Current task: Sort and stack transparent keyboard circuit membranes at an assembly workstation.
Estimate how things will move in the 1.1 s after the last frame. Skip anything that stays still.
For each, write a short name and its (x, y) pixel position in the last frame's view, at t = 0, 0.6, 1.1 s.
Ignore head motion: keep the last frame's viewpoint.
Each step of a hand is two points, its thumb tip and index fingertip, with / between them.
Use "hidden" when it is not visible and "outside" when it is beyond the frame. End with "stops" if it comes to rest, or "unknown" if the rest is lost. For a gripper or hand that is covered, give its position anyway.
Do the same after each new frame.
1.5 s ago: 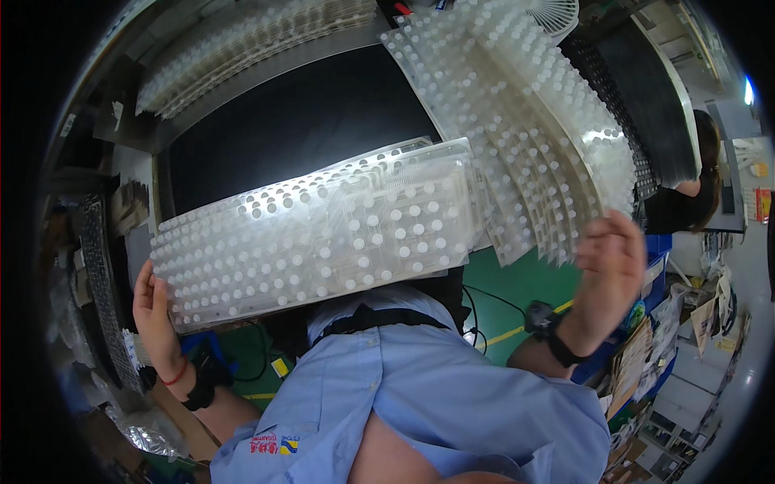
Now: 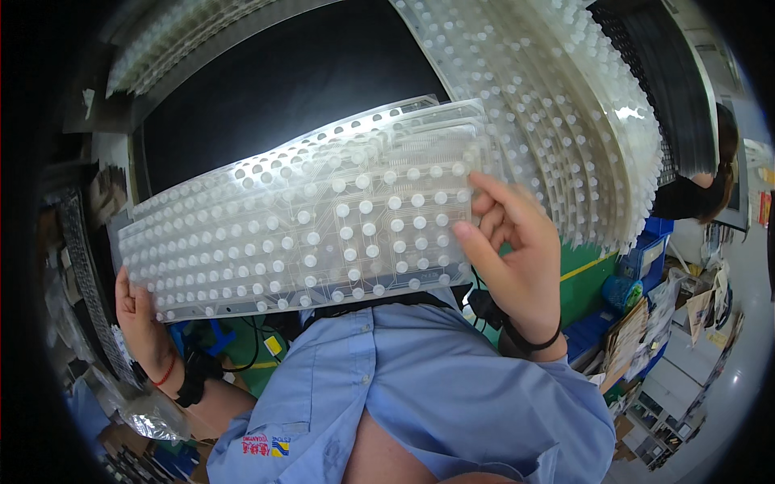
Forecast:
transparent keyboard membrane with white domes: (297, 246) (294, 268) (372, 178)
left hand: (140, 285)/(135, 260) (127, 302)/(119, 281) (115, 288)/(108, 258)
right hand: (460, 233)/(478, 177) (452, 295)/(451, 254) (646, 248)/(653, 231)

